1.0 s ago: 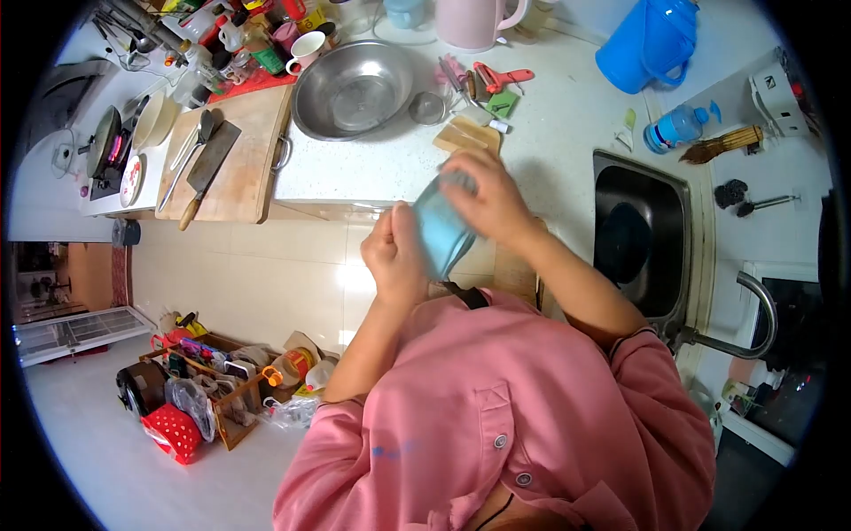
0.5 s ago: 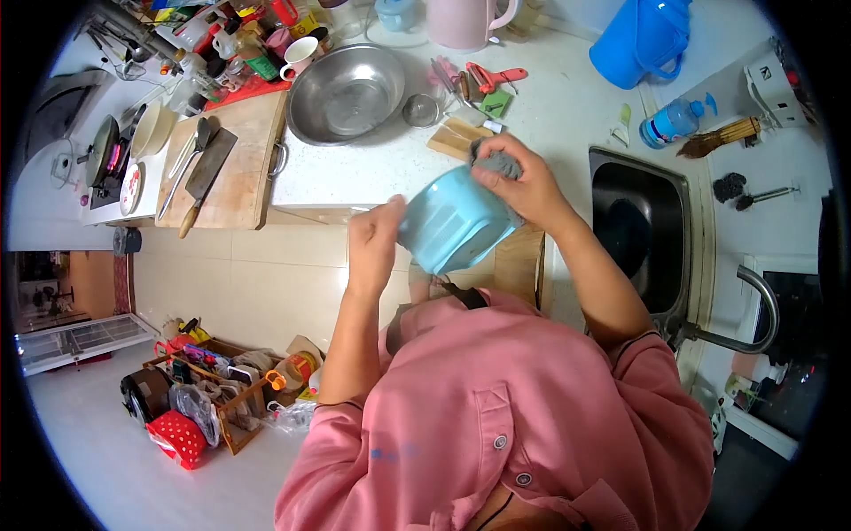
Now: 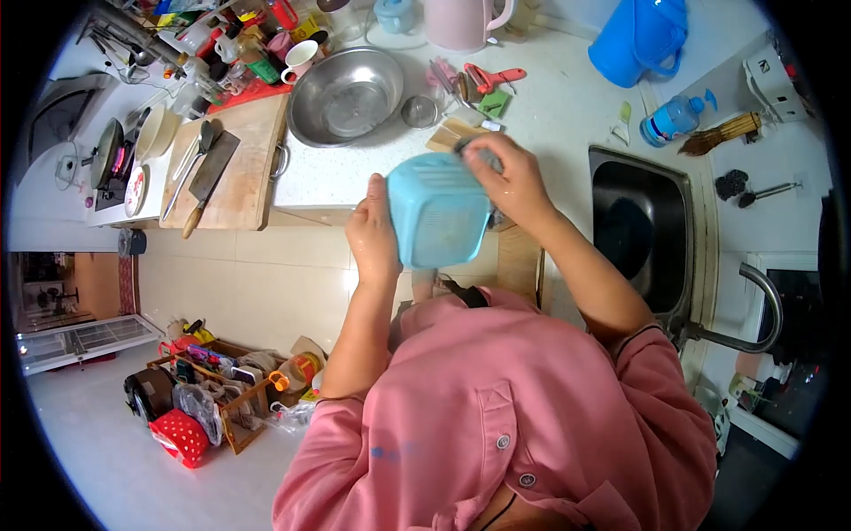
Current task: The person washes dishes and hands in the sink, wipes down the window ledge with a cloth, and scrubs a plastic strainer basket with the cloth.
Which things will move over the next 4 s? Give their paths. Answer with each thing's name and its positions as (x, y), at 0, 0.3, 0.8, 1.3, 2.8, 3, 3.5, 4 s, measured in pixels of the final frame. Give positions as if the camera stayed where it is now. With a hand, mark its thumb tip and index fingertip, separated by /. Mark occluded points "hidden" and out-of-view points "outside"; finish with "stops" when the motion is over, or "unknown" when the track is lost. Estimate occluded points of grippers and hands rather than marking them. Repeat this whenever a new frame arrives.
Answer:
light blue plastic strainer basket: (439, 211) (419, 200) (404, 199) (393, 197) (414, 220) (426, 218) (465, 206) (474, 176)
gray cleaning cloth: (483, 157) (480, 211) (434, 219) (436, 204) (503, 237) (521, 239) (544, 211) (532, 155)
left hand: (372, 178)/(401, 202) (351, 179)/(389, 186) (342, 198)/(377, 180) (330, 203)/(365, 181) (427, 283)/(412, 280) (439, 284)/(427, 277) (433, 218)/(436, 196) (441, 198)/(451, 178)
right hand: (467, 164)/(474, 152) (462, 213)/(467, 183) (444, 216)/(428, 192) (435, 208)/(422, 193) (475, 169)/(452, 179) (483, 199)/(471, 173) (520, 161)/(505, 158) (523, 158)/(527, 143)

